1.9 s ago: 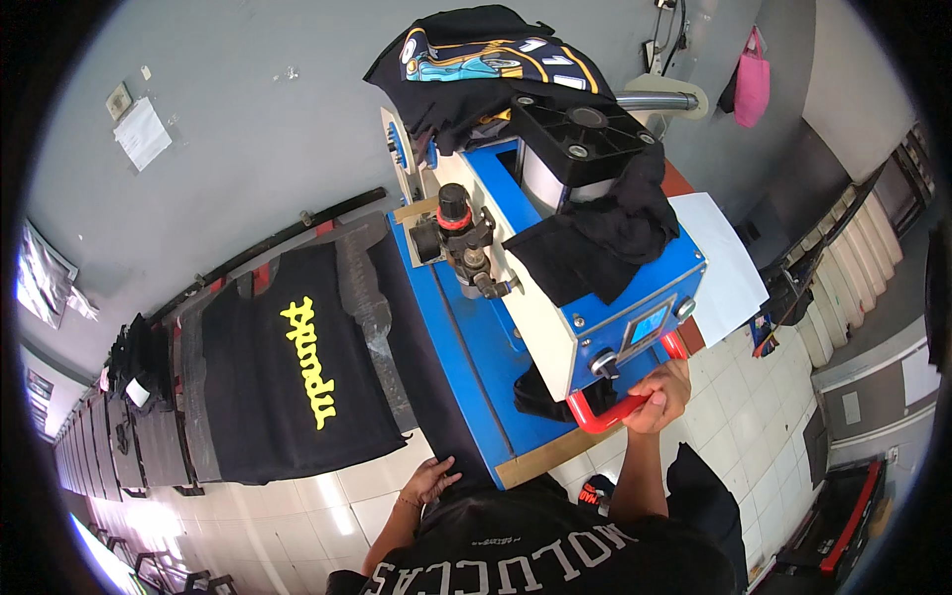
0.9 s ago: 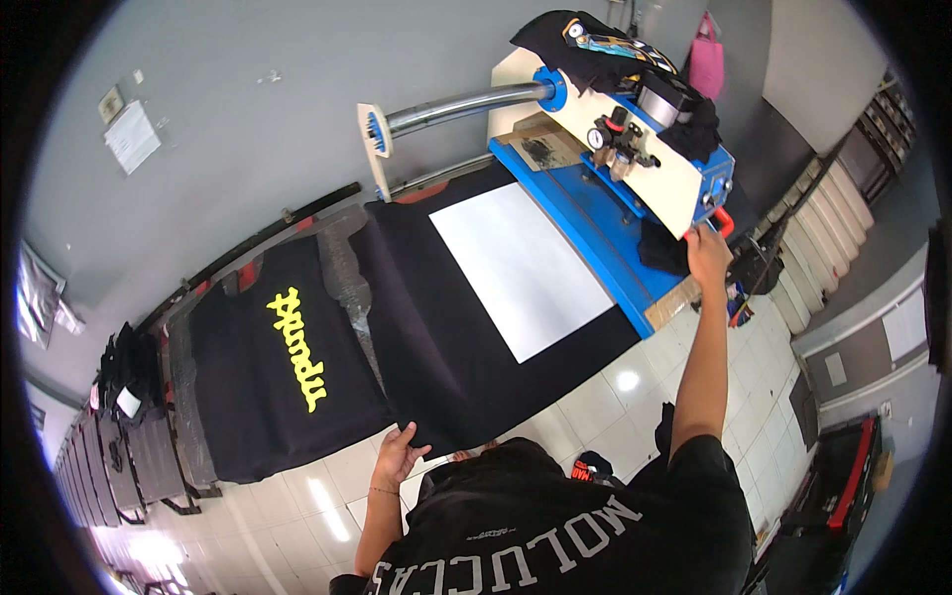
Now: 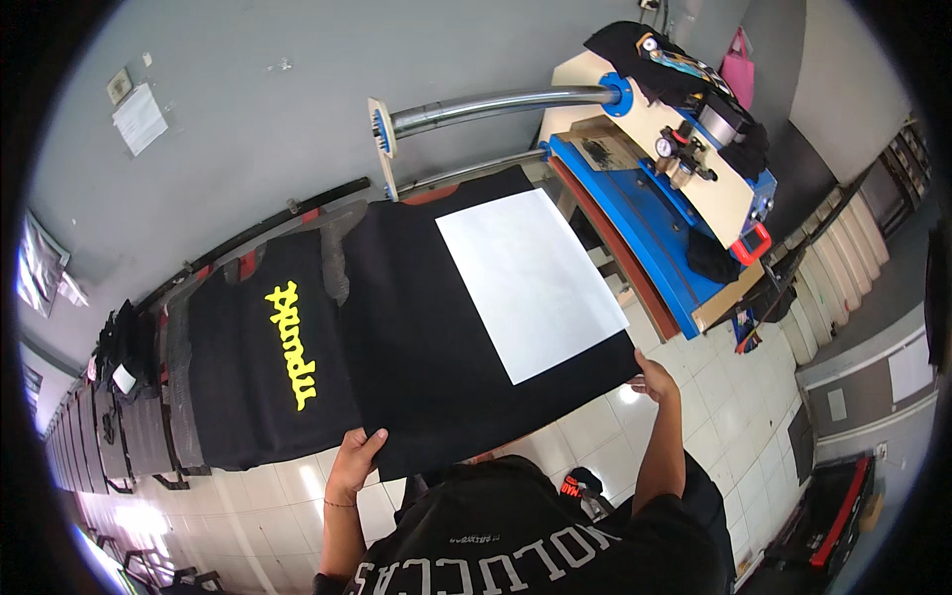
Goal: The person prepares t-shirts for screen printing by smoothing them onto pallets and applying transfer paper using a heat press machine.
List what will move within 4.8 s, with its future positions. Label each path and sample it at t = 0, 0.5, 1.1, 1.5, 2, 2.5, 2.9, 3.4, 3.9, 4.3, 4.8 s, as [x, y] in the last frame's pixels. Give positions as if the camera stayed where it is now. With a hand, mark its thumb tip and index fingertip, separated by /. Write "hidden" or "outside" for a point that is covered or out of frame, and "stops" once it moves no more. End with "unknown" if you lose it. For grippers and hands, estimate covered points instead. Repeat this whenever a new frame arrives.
black shirt panel with neon yellow lettering: [469, 312] [458, 311] [235, 274] [190, 236] [183, 377] [207, 382] [210, 380] [212, 378] [472, 458] stops
black shirt panel with neon yellow lettering: [707, 506] [707, 506] [707, 506] [707, 506] [707, 506] [707, 506] [707, 506] [707, 506] [707, 506] [707, 506] [652, 563]
white transfer paper sheet: [531, 283] [536, 267] [384, 274] [289, 281] [241, 328] [276, 348] [277, 353] [278, 356] [315, 348] stops
left hand: [383, 426]/[393, 432] [354, 404]/[361, 422] [73, 305]/[84, 299] [65, 294]/[76, 288] [169, 440]/[179, 440] [215, 458]/[224, 461] [218, 465]/[225, 471] [219, 468]/[226, 473] [220, 434]/[218, 431] [487, 452]/[492, 449] [562, 565]/[575, 556]
right hand: [636, 350]/[632, 360] [680, 318]/[684, 317] [343, 53]/[349, 48] [259, 61]/[267, 52] [351, 387]/[361, 370] [385, 418]/[390, 422] [393, 425]/[397, 430] [393, 431]/[397, 434] [493, 456]/[494, 451] [586, 571]/[573, 572] [567, 577]/[560, 578]

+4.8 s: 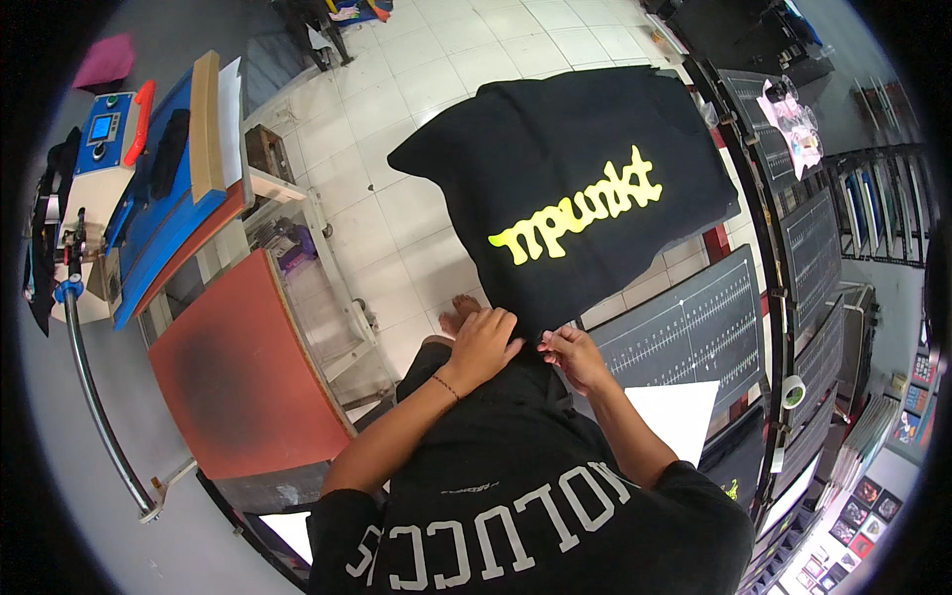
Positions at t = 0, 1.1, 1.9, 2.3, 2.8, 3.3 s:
black shirt panel with neon yellow lettering: [573, 193] [557, 196] [544, 182] [510, 201] [131, 489] [134, 378]
left hand: [523, 344]/[512, 327] [439, 300]/[443, 295] [452, 306]/[459, 306] [438, 303]/[420, 273] [352, 238]/[347, 229] unknown
right hand: [547, 333]/[546, 341] [521, 309]/[500, 317] [471, 320]/[479, 300] [485, 292]/[486, 293] unknown

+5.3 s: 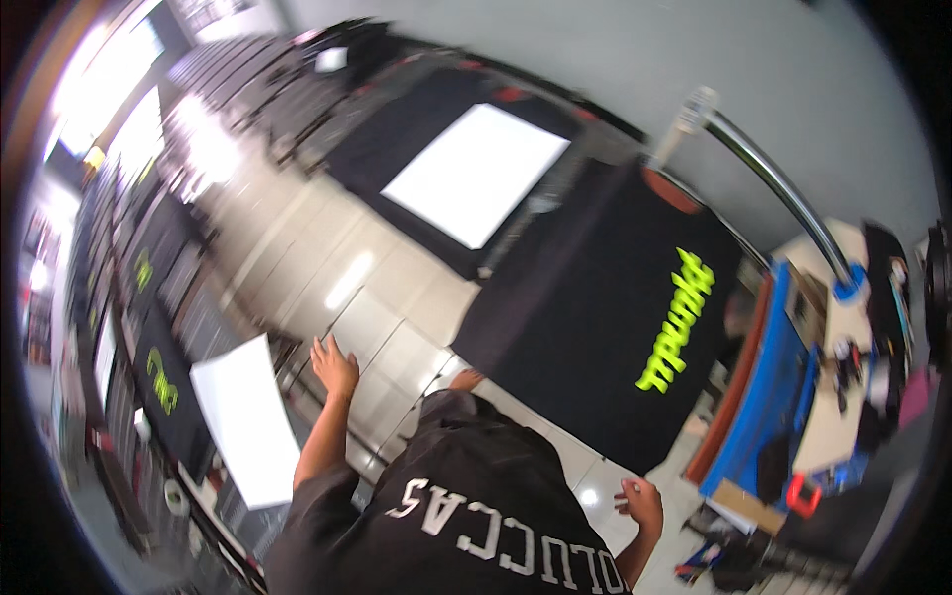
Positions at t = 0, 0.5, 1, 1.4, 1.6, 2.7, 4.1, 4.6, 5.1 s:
blue and cream heat press head with red handle: [818, 387] [818, 387] [818, 387] [818, 387] [818, 387] [807, 397] [798, 412] [816, 416] [802, 415]
white transfer paper sheet: [248, 419] [255, 417] [553, 294] [629, 344] [651, 347] [667, 333] hidden hidden hidden
white transfer paper sheet: [728, 528] [728, 528] [728, 528] [728, 528] [728, 528] [728, 528] [728, 528] [728, 528] [782, 510]
left hand: [349, 357]/[328, 335] [272, 354]/[258, 350] [576, 344]/[600, 341] [589, 374]/[598, 381] [602, 362]/[607, 371] [570, 332]/[606, 331] [760, 521]/[773, 508] [774, 541]/[797, 530] [759, 506]/[768, 497]
right hand: [625, 483]/[623, 485] [581, 410]/[584, 412] [660, 416]/[663, 375] [674, 465]/[666, 443] [666, 454]/[665, 443] [779, 485]/[792, 488] [810, 514]/[832, 503] [805, 506]/[830, 495] [766, 558]/[756, 558]

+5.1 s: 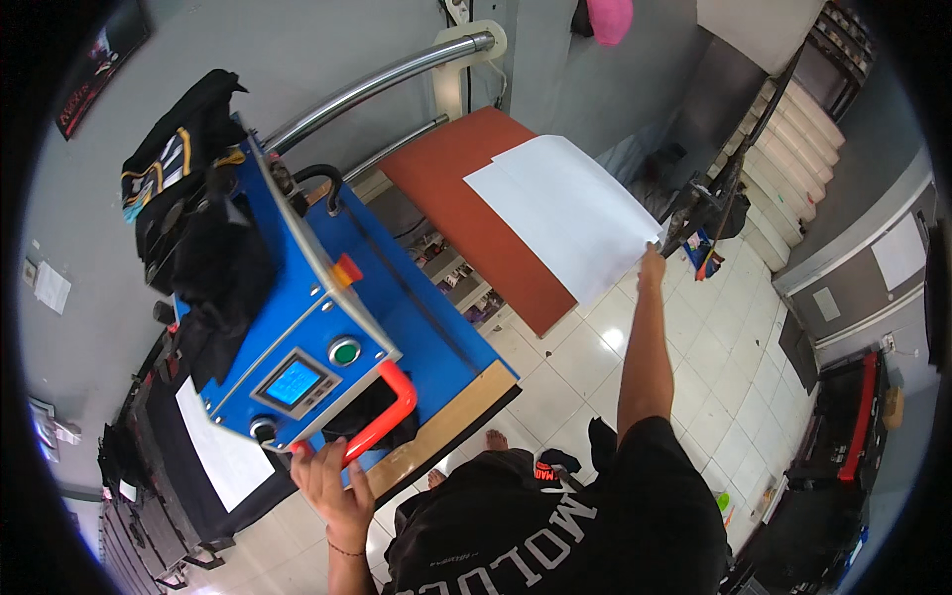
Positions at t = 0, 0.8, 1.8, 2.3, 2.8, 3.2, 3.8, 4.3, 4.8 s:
blue and cream heat press head with red handle: [297, 305] [264, 317] [244, 325] stops
white transfer paper sheet: [223, 454] [223, 454] [223, 454] [223, 454] [223, 454] [256, 426] [268, 375] [193, 299] [94, 316]
white transfer paper sheet: [573, 213] [540, 218] [438, 258] stops
left hand: [350, 461]/[340, 443] [314, 484]/[305, 475] [306, 523]/[281, 511] [221, 533]/[224, 533] [220, 539]/[220, 538] [209, 534]/[212, 528] [233, 513]/[216, 504] [213, 475]/[196, 462] [213, 472]/[196, 458]
right hand: [646, 239]/[644, 251] [623, 250]/[620, 255] [589, 187]/[615, 184] [228, 578]/[226, 553] [230, 543]/[211, 523] [216, 526]/[220, 520] [186, 354]/[193, 348] [104, 255]/[108, 245] unknown

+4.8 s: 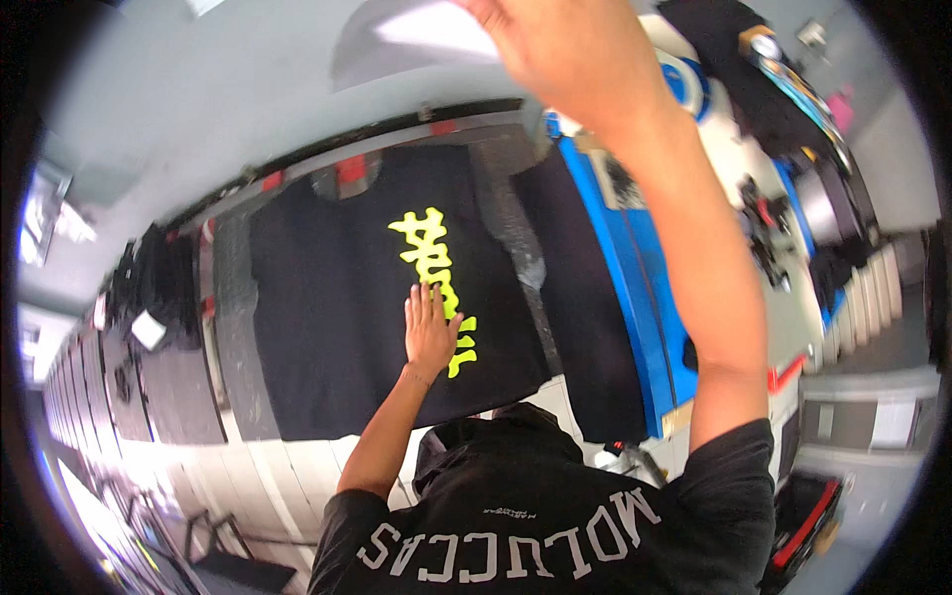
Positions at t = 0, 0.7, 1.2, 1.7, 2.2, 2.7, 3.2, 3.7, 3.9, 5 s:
white transfer paper sheet: [431, 33] [676, 516] [564, 593] outside hidden hidden hidden hidden hidden hidden
left hand: [459, 316]/[434, 288] [455, 369]/[445, 339] [465, 321]/[446, 290] [462, 371]/[444, 342] [483, 392]/[458, 363] [490, 400]/[457, 378] [496, 412]/[460, 388] [495, 413]/[457, 391] [485, 392]/[442, 374] [482, 259]/[455, 232]
right hand: outside outside outside outside [805, 430]/[806, 413] [827, 394]/[828, 374] [820, 387]/[820, 371] [815, 380]/[816, 364] [813, 378]/[814, 363] [813, 395]/[818, 381]

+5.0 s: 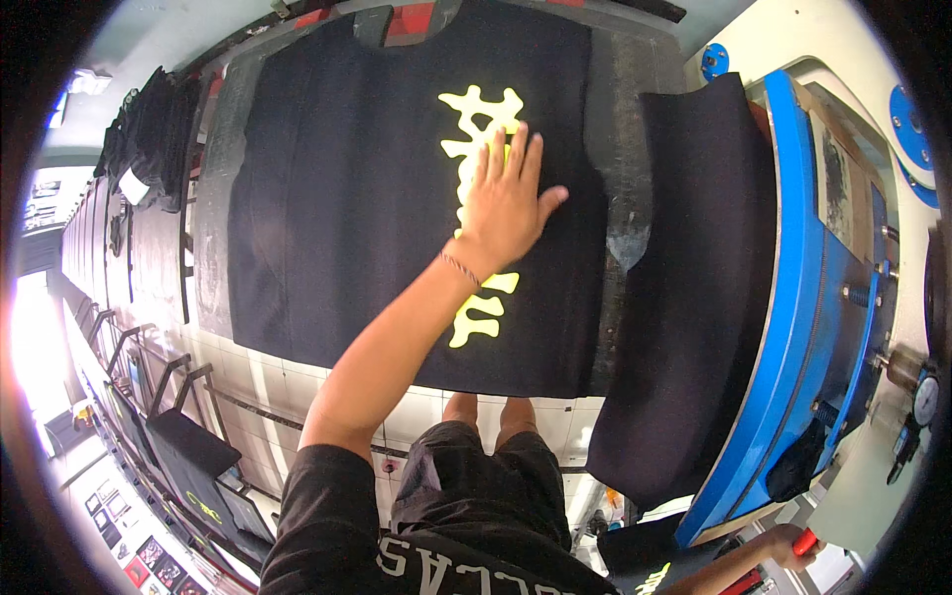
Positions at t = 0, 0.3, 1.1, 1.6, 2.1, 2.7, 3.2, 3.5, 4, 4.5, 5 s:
blue and cream heat press head with red handle: [870, 327] [870, 327] [893, 433] [901, 456] hidden hidden hidden hidden hidden hidden hidden
black shirt panel with neon yellow lettering: [692, 297] [692, 297] [684, 291] [725, 365] [741, 376] [700, 311] [523, 470] [442, 150] [158, 13] [375, 214] [379, 218]
white transfer paper sheet: hidden hidden [736, 281] [736, 281] [736, 281] [755, 282] [799, 458] [852, 318] hidden [496, 168] [497, 183]
left hand: [562, 191]/[536, 137] [577, 398]/[580, 340] [576, 412]/[569, 406] [569, 453]/[585, 443] [583, 482]/[597, 471] [613, 490]/[622, 485] unknown
right hand: [811, 548]/[823, 535] [812, 534]/[822, 518] [858, 434]/[855, 423] [853, 411]/[864, 418] [812, 432]/[812, 424] [777, 427]/[772, 429] unknown

